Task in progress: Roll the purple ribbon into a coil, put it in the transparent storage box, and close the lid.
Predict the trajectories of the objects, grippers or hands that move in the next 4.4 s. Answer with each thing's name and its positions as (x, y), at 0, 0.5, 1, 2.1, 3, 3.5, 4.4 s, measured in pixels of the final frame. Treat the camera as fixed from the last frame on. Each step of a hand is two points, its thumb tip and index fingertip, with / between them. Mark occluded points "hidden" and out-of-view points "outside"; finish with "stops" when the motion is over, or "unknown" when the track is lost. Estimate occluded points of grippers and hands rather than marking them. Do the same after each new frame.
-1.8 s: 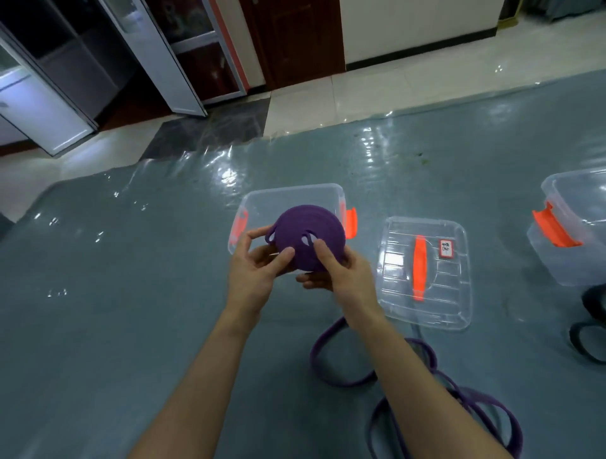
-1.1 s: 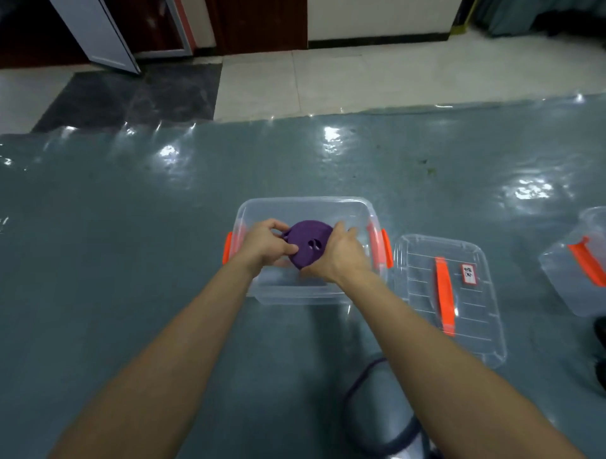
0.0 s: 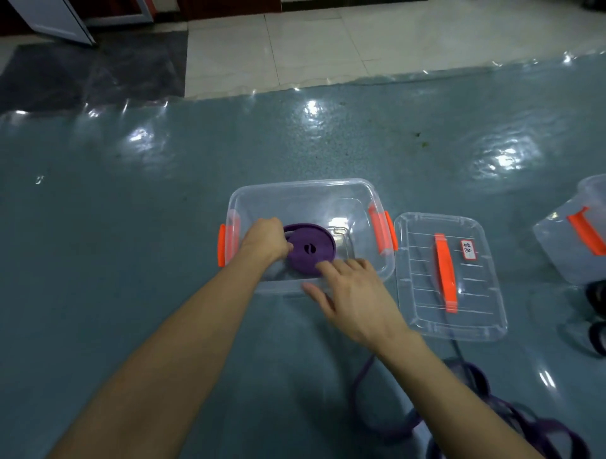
purple ribbon: (310, 249) (315, 342) stops
purple ribbon: (488, 407) (488, 407) (488, 407) outside (396, 448) (384, 433) (387, 445)
transparent storage box with orange latches: (307, 233) (310, 270) (325, 359) (319, 369) stops
left hand: (290, 243)/(275, 244) (302, 317)/(297, 311) (316, 444)/(307, 418) outside/(467, 440) outside outside outside
right hand: (307, 279)/(322, 277) (319, 315)/(336, 312) (342, 444)/(343, 402) outside (499, 419)/(500, 396) outside/(443, 450) (412, 431)/(421, 444)

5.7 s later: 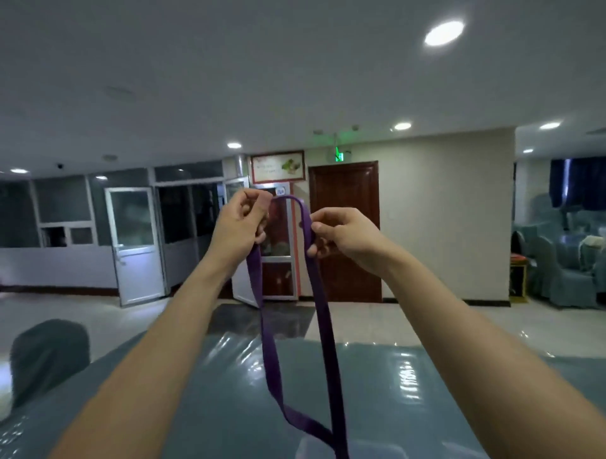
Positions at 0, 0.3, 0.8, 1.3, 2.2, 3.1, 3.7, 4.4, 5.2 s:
purple ribbon: (314, 279) (259, 230) (234, 236) (282, 239) outside outside outside (269, 415) outside
left hand: (267, 193)/(269, 202) (243, 138)/(244, 149) (270, 150)/(273, 164) (293, 196)/(302, 196) (341, 434)/(344, 426) outside/(342, 437) outside/(370, 454) (233, 430)/(237, 423) outside/(340, 440)
right hand: (319, 225)/(309, 229) (270, 141)/(265, 149) (306, 158)/(298, 125) (315, 163)/(319, 158) (377, 440)/(379, 443) (382, 437)/(384, 450) (409, 429)/(403, 433) (370, 409)/(362, 410) (382, 451)/(381, 457)

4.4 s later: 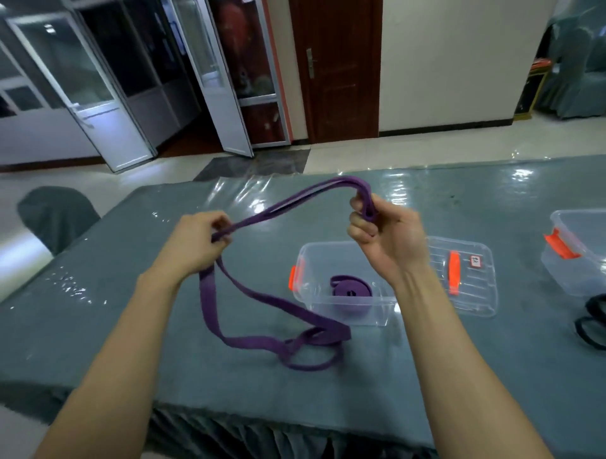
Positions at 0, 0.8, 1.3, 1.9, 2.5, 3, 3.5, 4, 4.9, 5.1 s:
purple ribbon: (260, 222) (338, 282) (335, 294) (327, 293) (339, 276) (339, 278) (342, 268) (345, 255) (353, 244) (352, 251)
left hand: (230, 240)/(232, 234) (334, 263)/(335, 237) (359, 248)/(360, 236) (354, 253)/(360, 238) (366, 243)/(369, 224) (355, 259)/(361, 231) (358, 254)/(360, 226) (350, 264)/(352, 250) (356, 257)/(355, 244) (357, 264)/(350, 254)
right hand: (365, 203)/(357, 204) (375, 239)/(374, 243) (388, 240)/(374, 241) (368, 260)/(377, 251) (377, 245)/(383, 230) (365, 255)/(370, 230) (368, 253)/(370, 244) (356, 263)/(360, 242) (359, 256)/(363, 236) (352, 263)/(357, 251)

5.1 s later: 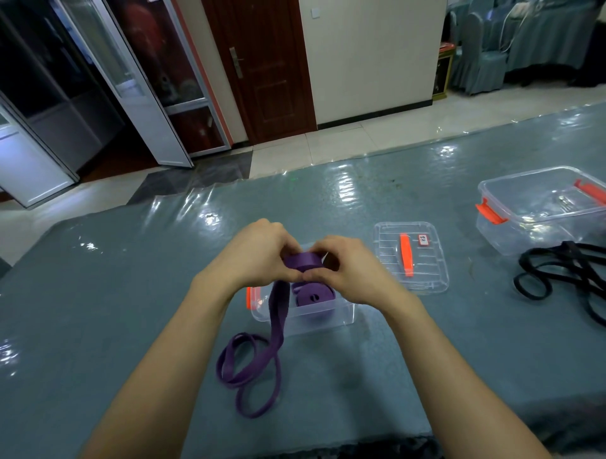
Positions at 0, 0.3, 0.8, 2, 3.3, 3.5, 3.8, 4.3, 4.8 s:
purple ribbon: (301, 262) (312, 240) (303, 270) (304, 261) (313, 245) (304, 265) (304, 272) (318, 237) (311, 234)
left hand: (309, 275)/(301, 265) (308, 262)/(308, 236) (304, 285)/(299, 266) (299, 275)/(299, 252) (310, 264)/(302, 246) (299, 281)/(297, 263) (298, 283)/(295, 268) (297, 255)/(294, 238) (277, 232)/(279, 217)
right hand: (304, 275)/(307, 260) (319, 247)/(322, 236) (304, 287)/(304, 274) (311, 273)/(314, 261) (325, 255)/(322, 245) (311, 279)/(314, 241) (306, 286)/(308, 272) (330, 243)/(325, 230) (324, 240)/(318, 227)

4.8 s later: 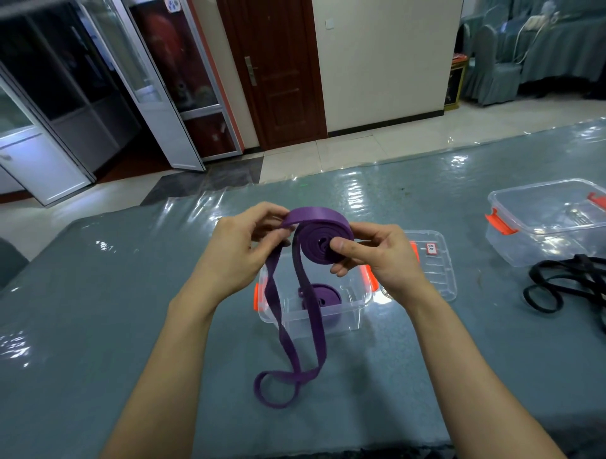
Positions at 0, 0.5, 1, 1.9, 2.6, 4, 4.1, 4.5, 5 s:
purple ribbon: (320, 237) (319, 234) (309, 272) (301, 236) (175, 213) (331, 230) (339, 233) (345, 236) (331, 247)
left hand: (287, 234)/(290, 220) (312, 253)/(308, 232) (301, 283)/(305, 265) (281, 325)/(289, 303) (168, 293)/(159, 254) (311, 216)/(311, 210) (321, 223)/(318, 218) (336, 241)/(326, 227) (322, 255)/(323, 238)
right hand: (333, 243)/(328, 231) (332, 241)/(325, 229) (311, 271)/(313, 261) (307, 240)/(308, 227) (181, 217)/(187, 196) (336, 230)/(331, 220) (343, 235)/(338, 225) (350, 240)/(345, 230) (339, 256)/(337, 238)

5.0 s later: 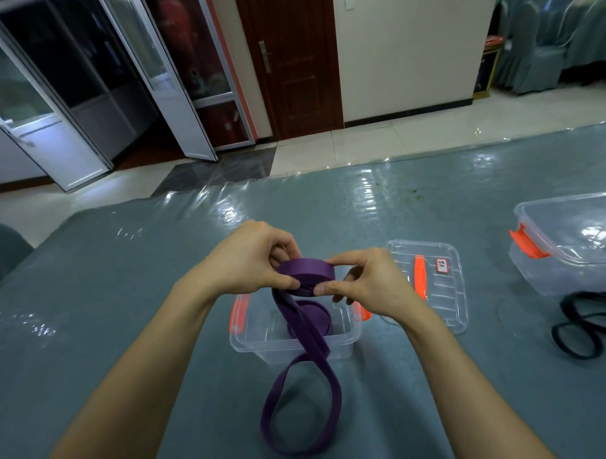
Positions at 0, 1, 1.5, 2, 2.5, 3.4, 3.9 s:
purple ribbon: (306, 277) (312, 246) (300, 288) (321, 283) (312, 282) (282, 274) (198, 271)
left hand: (295, 285)/(296, 265) (299, 266)/(291, 244) (296, 297)/(284, 276) (307, 294)/(306, 262) (296, 295)/(283, 262) (208, 272)/(217, 267) (136, 310)/(130, 300)
right hand: (313, 291)/(315, 265) (323, 254)/(318, 242) (302, 285)/(308, 276) (333, 277)/(330, 265) (327, 281)/(327, 267) (277, 269)/(283, 259) (180, 258)/(192, 251)

